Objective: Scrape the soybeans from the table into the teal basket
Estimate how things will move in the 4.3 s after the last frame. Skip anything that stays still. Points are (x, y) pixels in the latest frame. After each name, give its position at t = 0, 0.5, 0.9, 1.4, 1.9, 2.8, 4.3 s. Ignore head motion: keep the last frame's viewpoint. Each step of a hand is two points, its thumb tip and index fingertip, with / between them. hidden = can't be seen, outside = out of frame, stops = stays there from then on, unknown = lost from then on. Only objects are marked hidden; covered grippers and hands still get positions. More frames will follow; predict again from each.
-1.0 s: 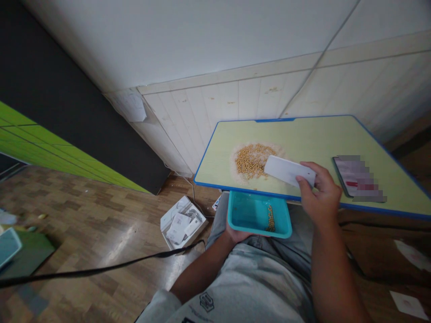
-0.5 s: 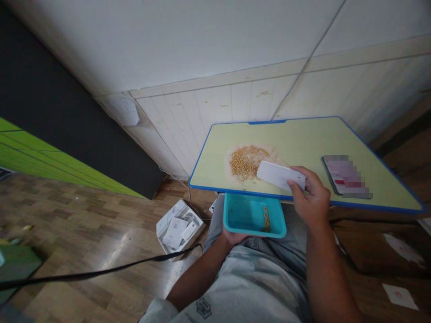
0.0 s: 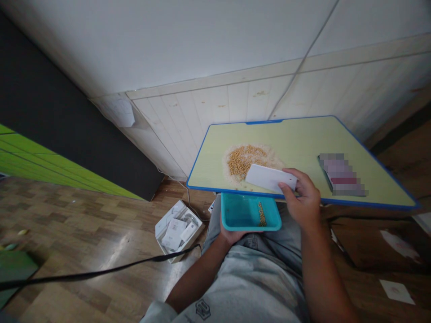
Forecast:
white rectangular scraper card: (271, 179) (244, 182) (261, 179) (265, 183) (266, 185) (272, 179) (279, 174)
right hand: (278, 183)/(279, 172) (253, 184)/(246, 177) (269, 183)/(266, 174) (273, 184)/(270, 176) (274, 186)/(272, 177) (279, 183)/(279, 173) (284, 181)/(289, 168)

